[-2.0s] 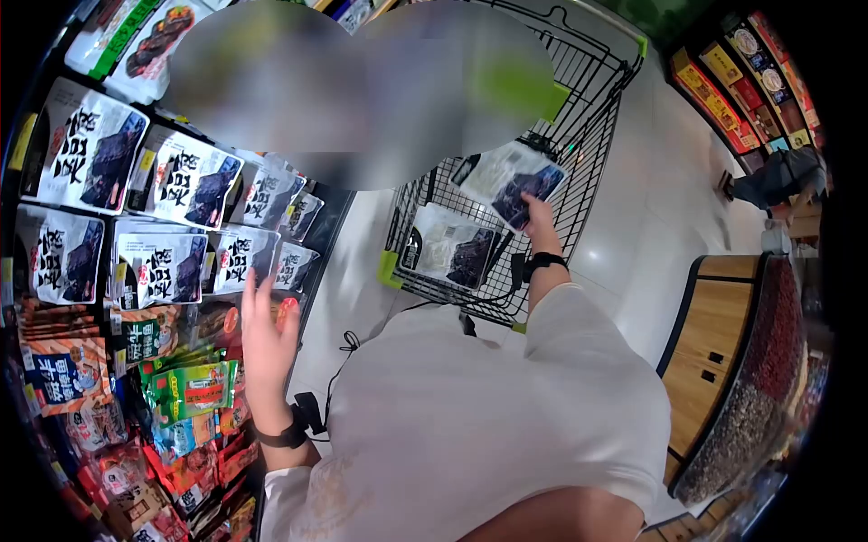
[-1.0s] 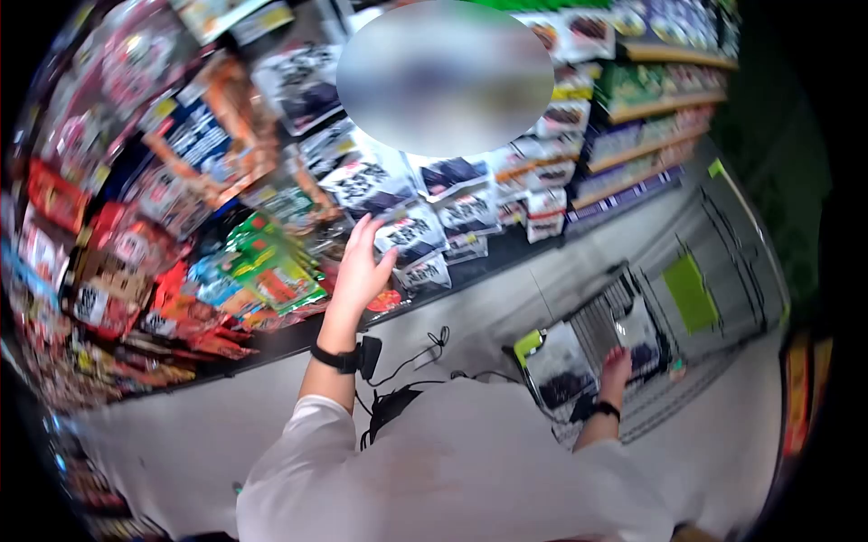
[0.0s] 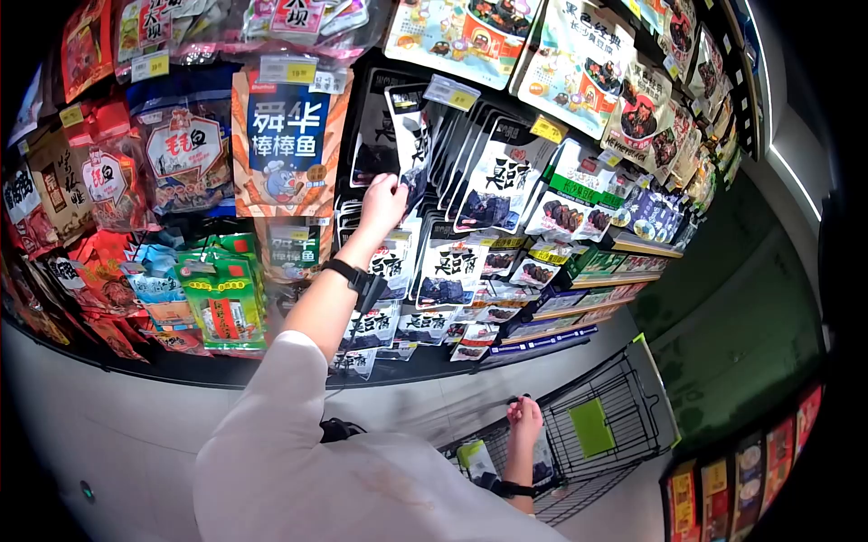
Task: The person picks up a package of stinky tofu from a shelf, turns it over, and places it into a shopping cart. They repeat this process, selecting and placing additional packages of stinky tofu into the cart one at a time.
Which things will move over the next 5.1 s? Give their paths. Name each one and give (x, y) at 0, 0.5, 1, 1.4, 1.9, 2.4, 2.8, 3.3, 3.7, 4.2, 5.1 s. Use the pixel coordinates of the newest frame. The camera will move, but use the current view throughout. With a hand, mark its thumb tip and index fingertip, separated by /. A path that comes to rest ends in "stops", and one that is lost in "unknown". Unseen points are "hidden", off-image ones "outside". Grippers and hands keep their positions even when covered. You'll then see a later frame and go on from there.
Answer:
white and black stinky tofu package: (411, 142) (469, 273) (475, 326) (494, 350) (506, 406) (512, 466) (542, 454) stops
white and black stinky tofu package: (376, 133) (376, 133) (376, 133) (376, 133) (376, 133) (376, 133) (376, 133) (376, 133) (376, 133) (402, 131) (448, 250)
left hand: (404, 181)/(397, 187) (461, 303)/(470, 301) (459, 339)/(448, 305) (496, 364)/(507, 337) (523, 412)/(531, 392) (500, 436)/(502, 421) (488, 425)/(489, 410) (430, 302)/(423, 283) (379, 204)/(358, 189) (380, 181)/(372, 182) (408, 330)/(414, 312)
right hand: (527, 395)/(521, 396) (486, 351)/(529, 329) (527, 377)/(525, 356) (544, 398)/(541, 376) (564, 436)/(561, 429) (546, 481)/(542, 478) (563, 473)/(556, 474) (530, 436)/(525, 435) (471, 367)/(469, 359) (420, 349)/(415, 341) (512, 341)/(472, 330)

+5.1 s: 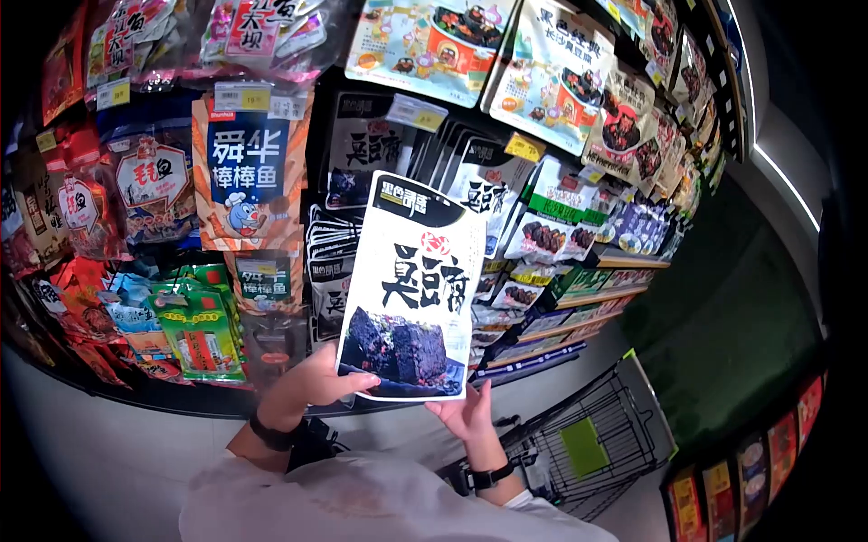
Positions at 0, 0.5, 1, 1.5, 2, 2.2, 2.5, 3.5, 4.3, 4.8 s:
white and black stinky tofu package: (411, 289) (508, 360) (509, 384) (523, 398) (500, 385) (513, 387) (532, 427) (541, 479) stops
left hand: (372, 374)/(379, 354) (465, 444)/(460, 383) (509, 449)/(510, 433) (528, 455)/(527, 429) (516, 421)/(519, 405) (534, 423)/(533, 411) (547, 462)/(542, 449) (430, 409)/(426, 402) (341, 204)/(323, 189) (362, 195)/(348, 196)
right hand: (490, 375)/(448, 365) (489, 417)/(490, 389) (485, 500)/(506, 464) (525, 483)/(557, 463) (535, 457)/(538, 435) (562, 450)/(558, 432) (554, 462)/(551, 455) (502, 471)/(488, 471) (449, 445)/(452, 440) (436, 431)/(435, 428)

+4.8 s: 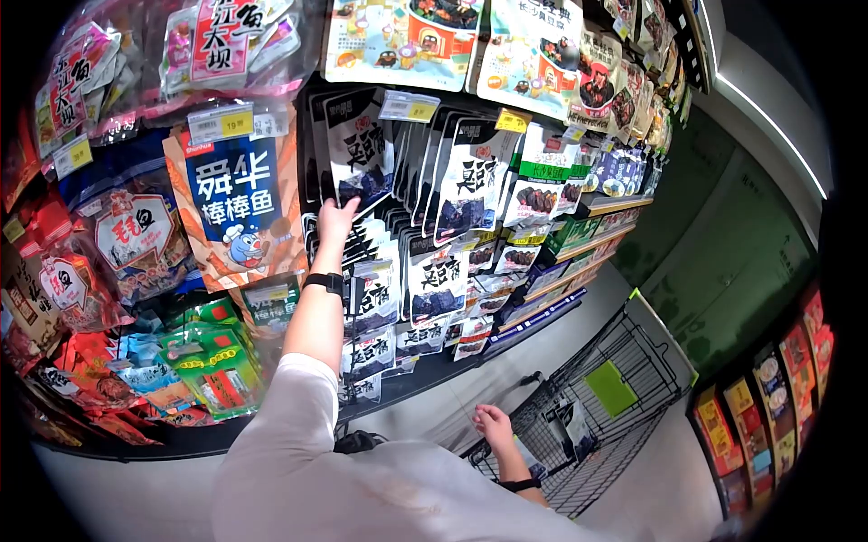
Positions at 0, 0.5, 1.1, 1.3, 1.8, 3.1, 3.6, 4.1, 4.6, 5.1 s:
white and black stinky tofu package: (358, 149) (381, 192) (510, 335) (541, 302) (574, 320) (568, 416) stops
white and black stinky tofu package: hidden hidden (353, 151) (353, 151) (353, 151) (353, 151) (353, 151) (353, 151) (356, 153) (375, 158)
left hand: (355, 196)/(340, 199) (364, 240)/(373, 238) (530, 431)/(532, 398) (544, 411)/(547, 376) (573, 388)/(580, 361) (519, 463)/(506, 449) (453, 404)/(441, 394) (357, 208)/(336, 200) (336, 189)/(320, 191) (372, 198)/(376, 199)
right hand: (478, 407)/(476, 404) (488, 387)/(501, 370) (520, 367)/(528, 343) (572, 363)/(555, 335) (607, 377)/(598, 350) (579, 440)/(574, 439) (561, 419)/(557, 418) (527, 395)/(520, 394) (484, 385)/(473, 383) (473, 382)/(461, 382)

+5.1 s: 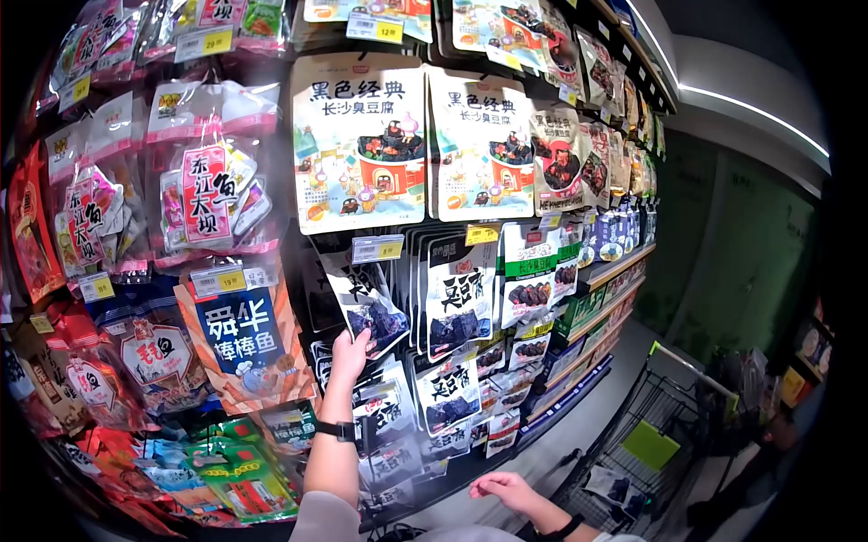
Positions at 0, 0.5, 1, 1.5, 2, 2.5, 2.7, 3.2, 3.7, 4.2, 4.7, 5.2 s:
white and black stinky tofu package: (364, 291) (430, 393) (517, 445) (569, 448) (561, 455) (540, 464) (529, 469) (518, 470) (551, 467) (582, 523) (619, 491) (619, 491)
left hand: (366, 328)/(370, 328) (416, 448)/(415, 432) (540, 502)/(555, 481) (568, 473)/(558, 455) (591, 478)/(580, 456) (566, 497)/(565, 475) (552, 510)/(550, 487) (556, 504)/(547, 491) (596, 502)/(593, 496) (548, 522)/(544, 516) (509, 515)/(503, 507) (388, 414)/(382, 403)
right hand: (483, 480)/(472, 482) (512, 476)/(535, 449) (562, 472)/(563, 455) (614, 490)/(606, 475) (621, 496)/(608, 481) (604, 517)/(589, 497) (595, 526)/(580, 507) (648, 501)/(611, 490) (625, 492)/(612, 481) (621, 516)/(618, 516) (600, 505)/(597, 506) (546, 445)/(541, 443)

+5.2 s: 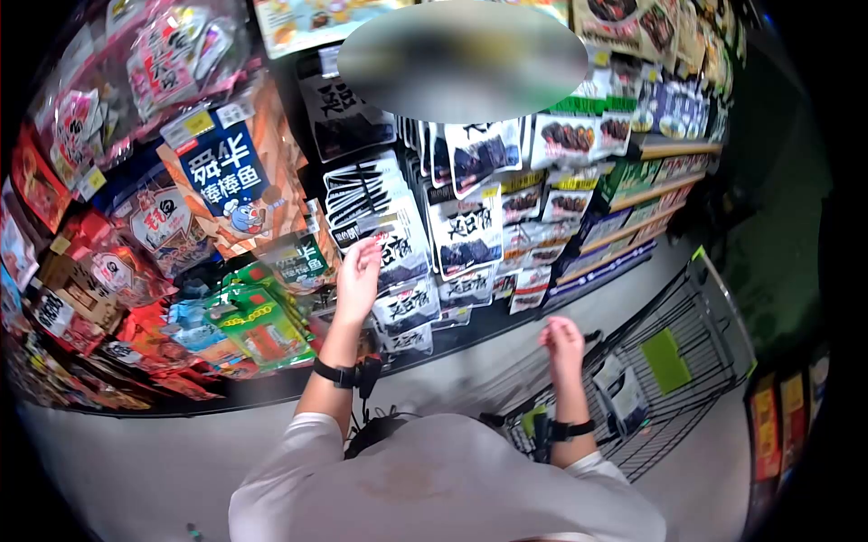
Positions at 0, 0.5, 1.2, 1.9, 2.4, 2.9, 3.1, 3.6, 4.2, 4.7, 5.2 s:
white and black stinky tofu package: (346, 108) (346, 108) (355, 111) (439, 218) (561, 250) (614, 332) (584, 385) (585, 402) (633, 379) (622, 385) (622, 385)
left hand: (377, 250)/(375, 237) (329, 152)/(329, 151) (334, 144)/(337, 143) (391, 300)/(412, 276) (539, 348)/(558, 318) (596, 325)/(607, 283) (581, 374)/(589, 356) (612, 415)/(610, 410) (549, 403)/(548, 391) (488, 322)/(486, 311) (348, 164)/(349, 161)
right hand: (554, 321)/(549, 317) (431, 302)/(423, 291) (441, 299)/(434, 289) (458, 305)/(468, 255) (590, 329)/(594, 301) (638, 393)/(639, 373) (650, 422)/(638, 407) (615, 427)/(610, 419) (634, 404)/(629, 405) (618, 395)/(614, 392) (537, 327)/(530, 314)

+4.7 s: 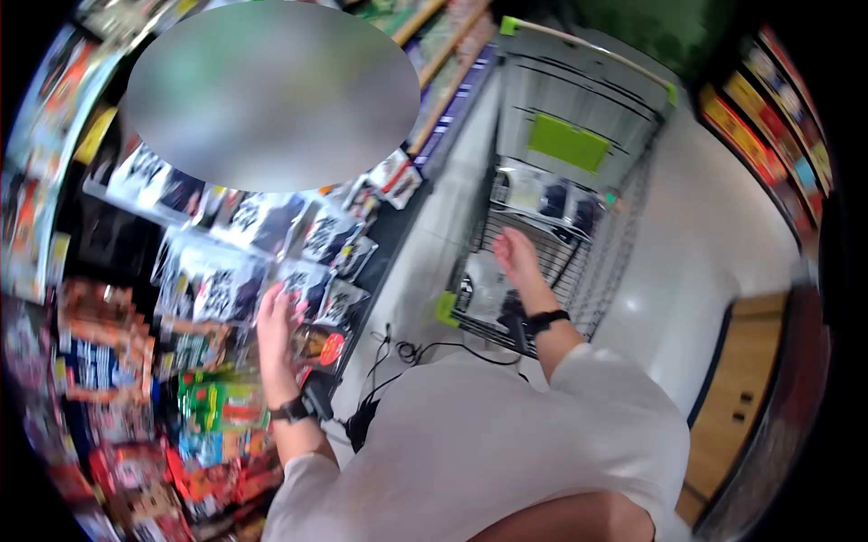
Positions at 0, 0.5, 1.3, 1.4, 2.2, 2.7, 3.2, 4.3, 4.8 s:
white and black stinky tofu package: (111, 237) (112, 235) (114, 231) (113, 234) (101, 293) (148, 259) (282, 238) (552, 236) (571, 201)
left hand: (285, 293)/(284, 281) (130, 282)/(133, 276) (139, 257)/(140, 257) (136, 258)/(135, 259) (142, 317)/(140, 317) (238, 329)/(211, 308) (191, 293)/(160, 273) (424, 305)/(425, 297) (369, 298)/(374, 289)
right hand: (510, 228)/(505, 227) (295, 278)/(287, 269) (206, 304)/(201, 294) (207, 303)/(200, 293) (191, 311)/(158, 293) (239, 281)/(227, 252) (387, 268)/(367, 235) (567, 238)/(562, 233) (529, 244)/(522, 244)

